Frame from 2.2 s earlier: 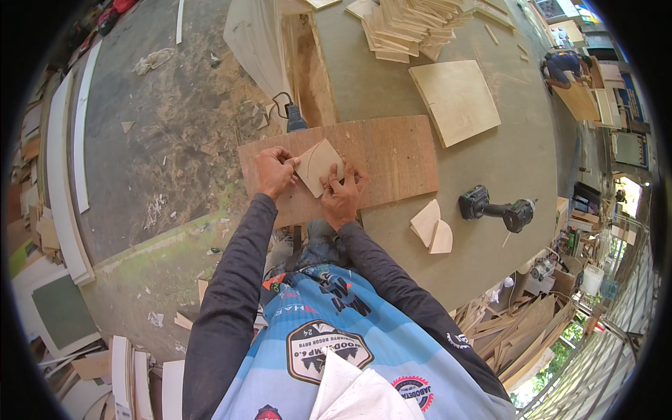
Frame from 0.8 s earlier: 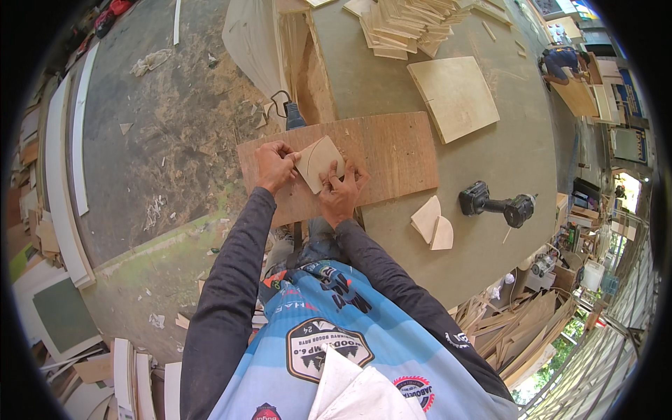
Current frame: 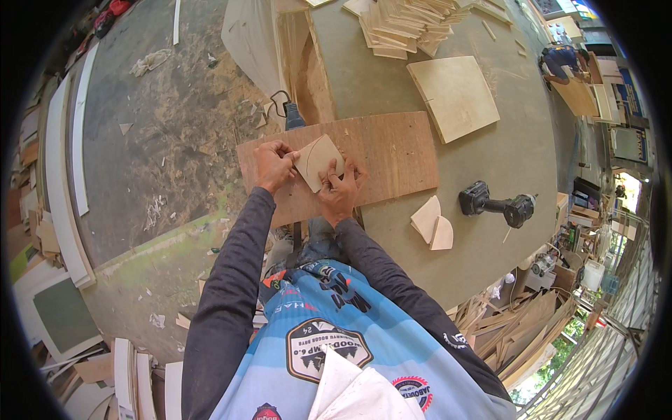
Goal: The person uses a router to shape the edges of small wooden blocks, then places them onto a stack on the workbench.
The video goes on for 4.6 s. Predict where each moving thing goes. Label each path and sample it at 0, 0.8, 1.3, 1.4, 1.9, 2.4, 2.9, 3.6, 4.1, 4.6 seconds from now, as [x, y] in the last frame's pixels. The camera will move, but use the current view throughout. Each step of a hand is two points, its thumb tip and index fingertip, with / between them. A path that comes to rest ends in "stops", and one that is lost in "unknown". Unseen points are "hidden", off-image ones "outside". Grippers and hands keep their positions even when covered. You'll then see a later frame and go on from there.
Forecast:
right hand: [323, 176]/[329, 161] [322, 175]/[329, 158] [322, 174]/[328, 158] [322, 174]/[327, 158] [321, 174]/[327, 158] [321, 172]/[327, 158] [322, 172]/[327, 157] [317, 171]/[340, 150] [315, 168]/[343, 153] [318, 167]/[346, 148]

